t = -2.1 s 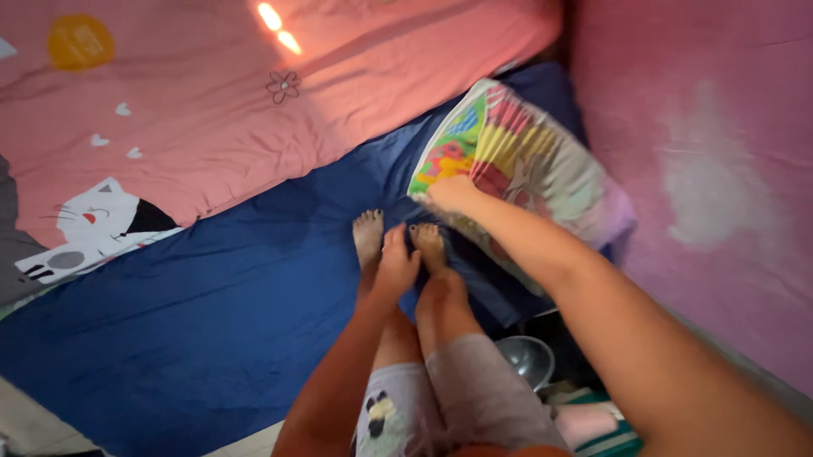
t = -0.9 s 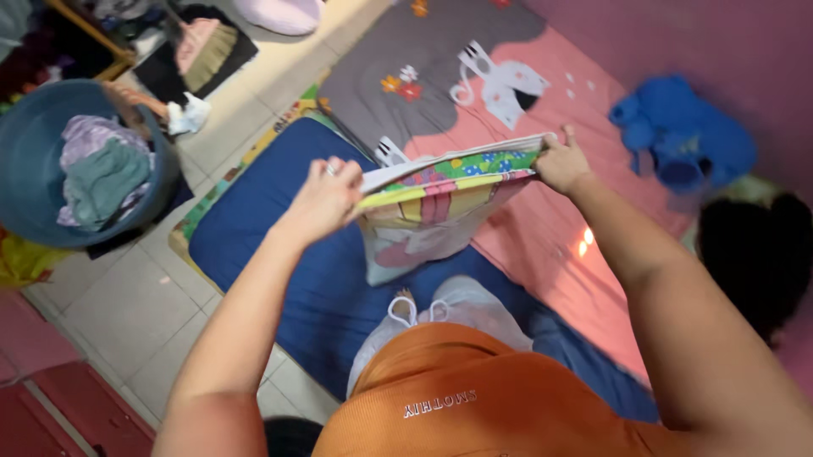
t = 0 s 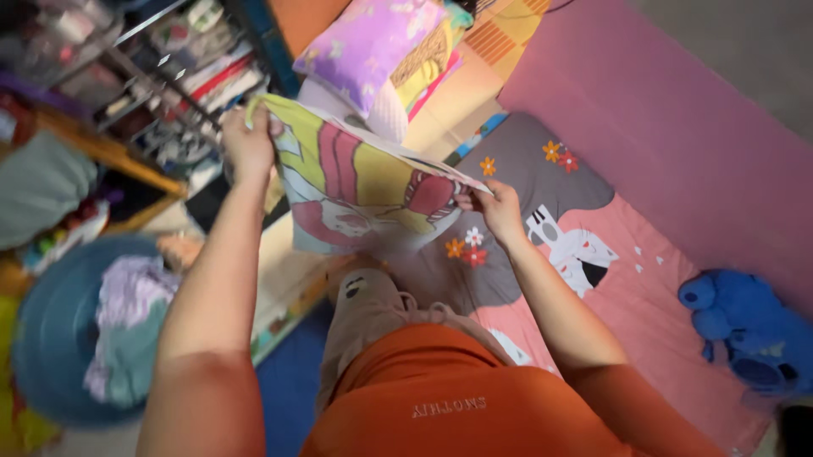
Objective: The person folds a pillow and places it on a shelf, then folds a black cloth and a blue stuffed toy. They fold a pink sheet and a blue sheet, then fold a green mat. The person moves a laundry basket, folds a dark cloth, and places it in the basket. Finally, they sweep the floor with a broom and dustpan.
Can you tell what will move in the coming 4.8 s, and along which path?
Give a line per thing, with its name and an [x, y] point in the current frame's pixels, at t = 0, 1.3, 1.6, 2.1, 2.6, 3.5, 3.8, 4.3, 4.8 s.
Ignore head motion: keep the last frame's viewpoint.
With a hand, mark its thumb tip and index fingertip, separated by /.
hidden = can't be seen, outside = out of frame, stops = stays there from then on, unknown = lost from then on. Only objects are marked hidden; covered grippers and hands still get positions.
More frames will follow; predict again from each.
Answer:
flat multicolored cartoon pillow: [362, 184] [368, 23] stops
black monkey plush toy: [796, 432] [796, 432] [796, 432] [796, 432] [796, 432] [796, 432] [796, 432] [798, 448] [773, 448]
left hand: [260, 107]/[260, 114] [422, 77]/[421, 63] [481, 181]/[486, 162] [541, 336]/[566, 314] [664, 404]/[681, 387] outside outside outside outside/[796, 456]
right hand: [477, 185]/[466, 185] [461, 97]/[465, 98] [504, 220]/[508, 221] [534, 419]/[536, 418] outside outside outside outside outside

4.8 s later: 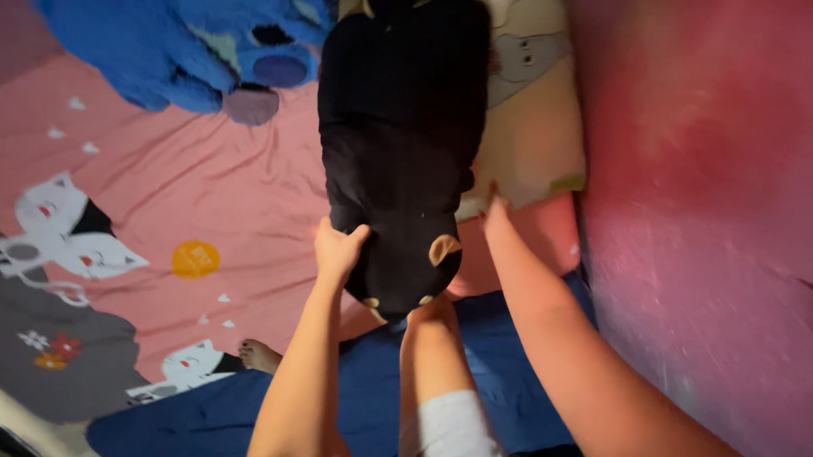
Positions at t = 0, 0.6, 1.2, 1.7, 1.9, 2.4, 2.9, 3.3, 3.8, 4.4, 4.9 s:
black monkey plush toy: [400, 146] [335, 230] outside outside outside outside outside outside outside outside outside
pale green pillow with bridge print: [523, 95] [497, 80] outside outside outside outside outside stops
left hand: [364, 227]/[342, 217] [273, 329]/[249, 321] outside outside outside outside outside outside outside outside outside
right hand: [493, 177]/[491, 185] [508, 172]/[523, 156] outside outside outside outside outside outside outside outside outside

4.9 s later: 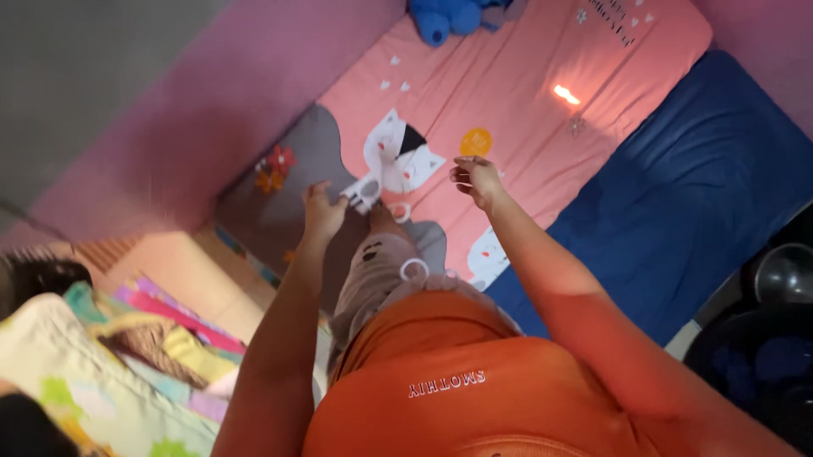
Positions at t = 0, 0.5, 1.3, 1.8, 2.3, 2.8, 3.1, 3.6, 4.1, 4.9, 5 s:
blue Stitch plush toy: [455, 15] [455, 15] [455, 15] outside [443, 51] [348, 160] [270, 221] [77, 377] outside outside outside
left hand: [346, 197]/[329, 182] [410, 60]/[398, 40] outside [471, 15]/outside [458, 91]/[407, 61] [417, 261]/[364, 296] [362, 323]/[316, 377] outside outside [180, 362]/[180, 354] [186, 344]/[186, 336]
right hand: [461, 161]/[457, 161] [506, 10]/[503, 12] outside outside [463, 9]/[449, 13] [375, 185]/[358, 185] [279, 297]/[266, 300] outside outside [262, 325]/[263, 321] [272, 315]/[273, 311]

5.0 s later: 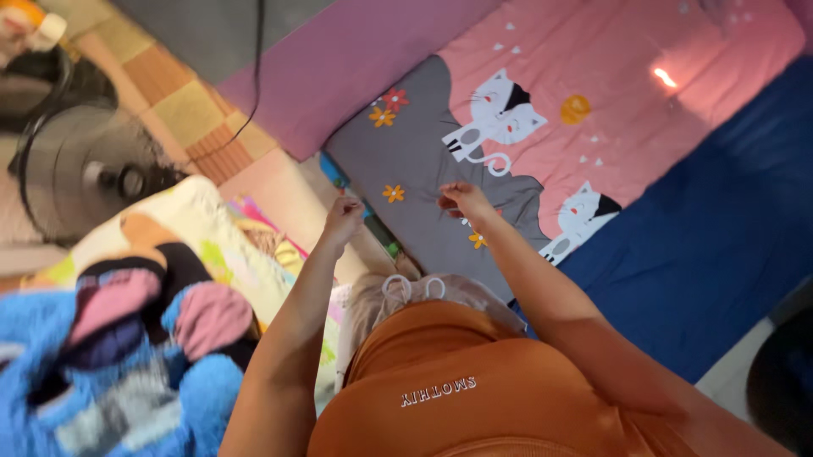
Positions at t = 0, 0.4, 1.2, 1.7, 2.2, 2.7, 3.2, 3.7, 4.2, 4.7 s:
pink and grey cat-print mattress: [565, 114] [565, 114] [565, 114] [472, 154] [479, 71] [531, 28] outside [608, 183] [656, 262] [667, 275]
left hand: [363, 208]/[359, 204] [373, 155]/[370, 152] [345, 144]/[334, 144] [340, 141]/[329, 139] [350, 124]/[344, 123] [408, 128]/[394, 140] [470, 1]/[473, 17] [596, 226]/[592, 225] [652, 222]/[690, 210] [692, 246]/[701, 251]
right hand: [447, 190]/[442, 192] [447, 168]/[443, 172] [389, 177]/[399, 171] [399, 182]/[412, 174] [349, 68]/[394, 43] [418, 51]/[443, 21] [453, 71]/[472, 44] [560, 276]/[592, 281] [617, 337]/[640, 343] [653, 285]/[671, 296]

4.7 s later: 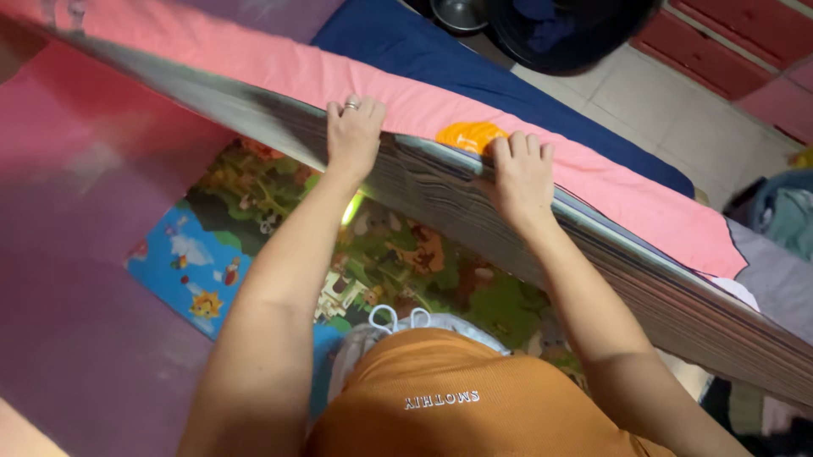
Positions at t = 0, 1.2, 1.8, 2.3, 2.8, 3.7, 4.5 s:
pink and grey cat-print mattress: [445, 159] [445, 263] [385, 293] [352, 291] [424, 337] [441, 336] [454, 366]
left hand: [374, 126]/[380, 114] [236, 160]/[237, 146] [190, 224]/[209, 147] [486, 354]/[498, 308] [669, 456]/[650, 419] [631, 414]/[604, 390] outside
right hand: [477, 182]/[493, 152] [556, 347]/[567, 333] [480, 378]/[495, 349] [486, 414]/[545, 359] outside outside outside

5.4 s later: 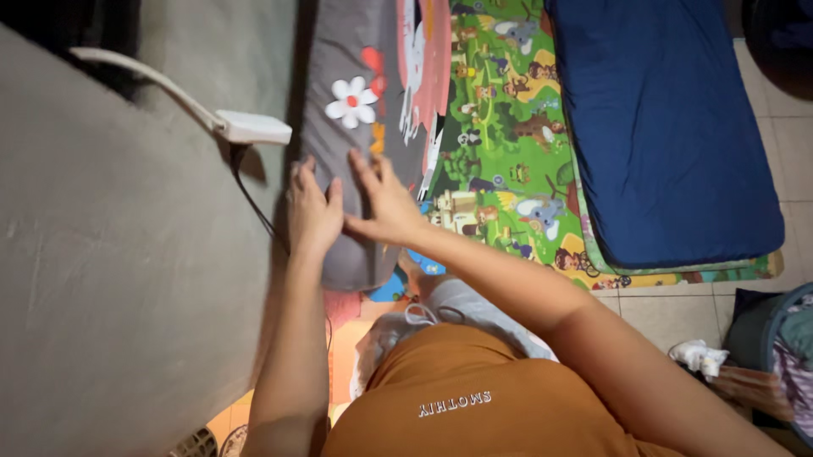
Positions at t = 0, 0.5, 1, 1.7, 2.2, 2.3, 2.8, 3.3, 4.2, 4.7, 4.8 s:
pink and grey cat-print mattress: [375, 95] [361, 25] stops
navy blue mattress: [661, 127] [661, 127] [661, 127] [661, 127] [661, 127] [661, 127] [661, 127] [589, 98] [643, 27] outside outside
left hand: [337, 180]/[310, 157] [465, 178]/[456, 156] [508, 143]/[502, 134] [517, 40]/[510, 43] outside/[533, 6] [521, 7]/[518, 9] [510, 20]/[506, 25] [524, 42]/[512, 53] outside outside outside
right hand: [347, 222]/[357, 152] [467, 185]/[478, 161] [559, 184]/[566, 177] [628, 132]/[628, 133] [598, 117]/[593, 120] [593, 107]/[587, 112] [555, 129]/[541, 127] [562, 181]/[553, 176] [650, 156]/[644, 164] [626, 131]/[615, 134] [614, 131]/[606, 135]

